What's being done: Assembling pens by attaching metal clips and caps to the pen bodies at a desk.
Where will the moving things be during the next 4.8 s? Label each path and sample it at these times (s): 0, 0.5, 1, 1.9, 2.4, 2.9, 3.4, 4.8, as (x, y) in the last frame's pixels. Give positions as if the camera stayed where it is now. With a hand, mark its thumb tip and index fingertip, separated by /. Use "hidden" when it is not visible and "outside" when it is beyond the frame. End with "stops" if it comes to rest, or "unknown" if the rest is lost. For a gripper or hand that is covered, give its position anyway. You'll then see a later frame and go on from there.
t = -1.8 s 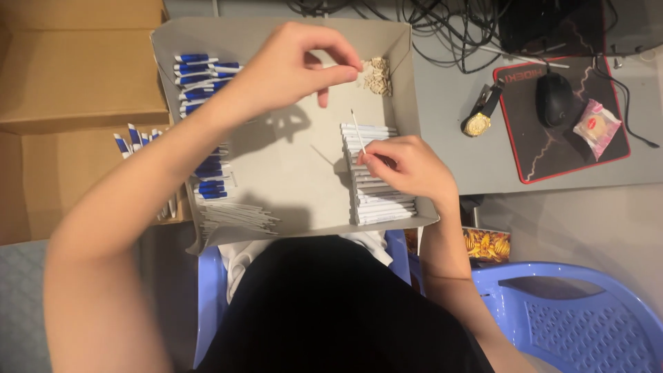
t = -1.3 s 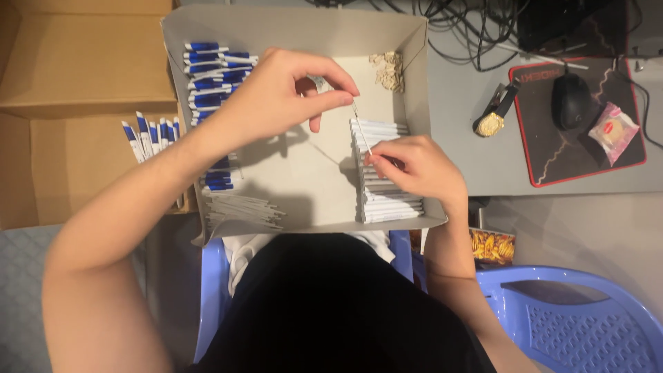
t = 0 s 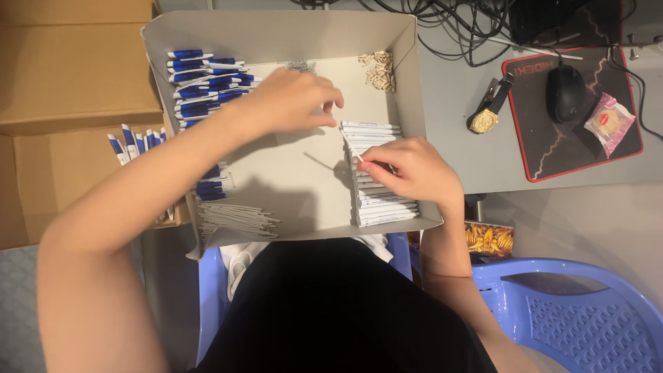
thin white ink refill: (354, 151) (353, 148) (352, 147) (353, 145) (348, 144) (348, 149) (348, 160) (305, 159)
small metal spring: (345, 138) (344, 133) (342, 132) (340, 128) (331, 126) hidden hidden (296, 132)
white pen barrel: (370, 124) (371, 124) (355, 123) (337, 123) (318, 123) (326, 139) (333, 152) (270, 158)
left hand: (332, 121)/(335, 109) (330, 136)/(337, 125) (324, 123)/(325, 118) (325, 114)/(323, 111) (328, 127)/(316, 121) (327, 136)/(312, 138) (337, 154)/(333, 152) (288, 133)/(292, 132)
right hand: (367, 161)/(369, 172) (367, 163)/(370, 172) (369, 162)/(368, 171) (370, 160)/(364, 171) (370, 160)/(358, 164) (370, 159)/(366, 167) (366, 167)/(359, 161) (360, 152)/(351, 147)

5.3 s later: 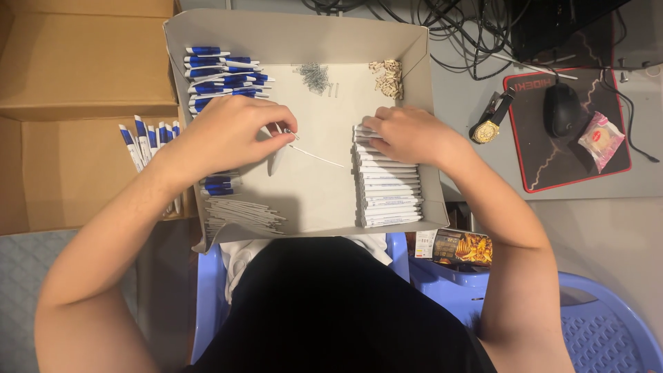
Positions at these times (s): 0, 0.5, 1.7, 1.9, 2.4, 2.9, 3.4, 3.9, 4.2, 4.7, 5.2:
thin white ink refill: (316, 156) (316, 157) (339, 136) (345, 140) (349, 145) (349, 144) (343, 147) (359, 150) (360, 151) (335, 149) hidden
small metal spring: (295, 136) (307, 128) (292, 119) (301, 124) (313, 130) (312, 130) (313, 139) (326, 143) (327, 147) hidden hidden
white pen barrel: (279, 151) (291, 143) (279, 152) (286, 156) (296, 160) (295, 160) (304, 167) (318, 152) (309, 149) (306, 151) (315, 160)
left hand: (286, 137)/(292, 135) (297, 129)/(299, 128) (280, 117)/(287, 117) (288, 120)/(297, 121) (302, 125)/(312, 127) (301, 124)/(309, 125) (319, 139)/(326, 142) (319, 148)/(328, 140) (319, 147)/(319, 144) (322, 151)/(317, 150) (325, 163)/(322, 160)
right hand: (373, 142)/(369, 125) (328, 164)/(326, 155) (346, 143)/(356, 151) (350, 143)/(362, 158) (353, 148)/(361, 162) (351, 149)/(359, 161) (343, 149)/(347, 160) (344, 145)/(338, 142) (346, 149)/(341, 146) (341, 149)/(334, 152) (335, 169)/(331, 158)

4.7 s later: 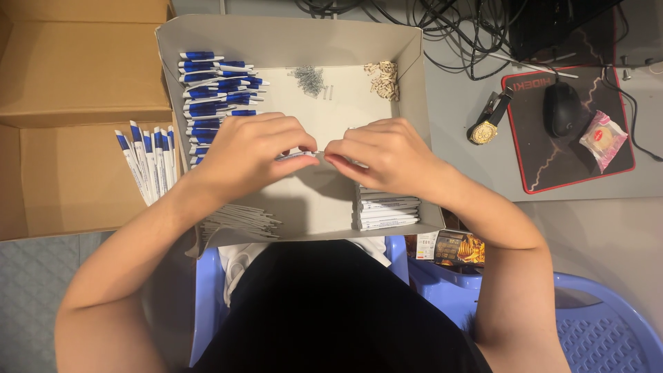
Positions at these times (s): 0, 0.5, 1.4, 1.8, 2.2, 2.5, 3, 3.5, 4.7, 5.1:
white pen barrel: (297, 154) (307, 163) (316, 175) (310, 169) (309, 169) (308, 168) (306, 167) (306, 169) (316, 161) (315, 157)
left hand: (314, 154)/(309, 153) (318, 165)/(314, 163) (317, 174)/(317, 170) (313, 171)/(316, 167) (309, 167)/(309, 168) (310, 167)/(311, 162) (309, 168)/(311, 163) (306, 165)/(309, 169) (309, 159)/(310, 159) (310, 158)/(304, 154)
right hand: (332, 152)/(325, 155) (326, 173)/(322, 161) (373, 78)/(373, 85) (398, 78)/(389, 81) (395, 79)/(385, 83) (391, 80)/(383, 85) (394, 80)/(387, 83) (388, 76)/(389, 75) (334, 140)/(330, 140) (329, 148)/(327, 151)

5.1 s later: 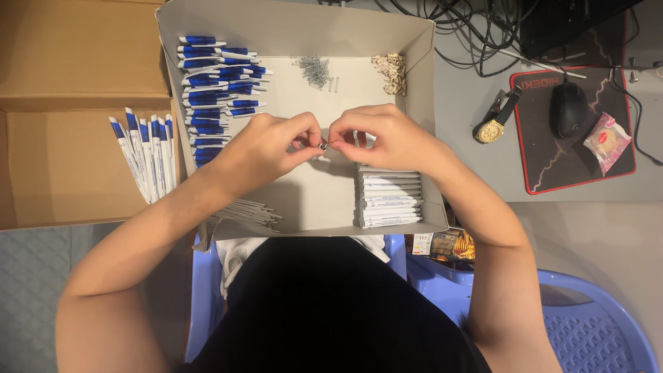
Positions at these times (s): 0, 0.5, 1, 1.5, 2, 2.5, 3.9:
white pen barrel: (322, 151) (321, 152) (320, 151) (315, 148) (318, 150) (320, 153) (341, 135)
left hand: (316, 152)/(310, 147) (314, 152)/(309, 148) (313, 153)/(309, 144) (235, 104)/(240, 107) (231, 114)/(230, 108) (242, 117)/(242, 108) (293, 128)/(300, 124)
right hand: (337, 143)/(335, 145) (332, 148)/(331, 150) (329, 146)/(331, 150) (326, 142)/(320, 134) (327, 144)/(321, 141) (326, 156)/(323, 151) (335, 140)/(340, 141)

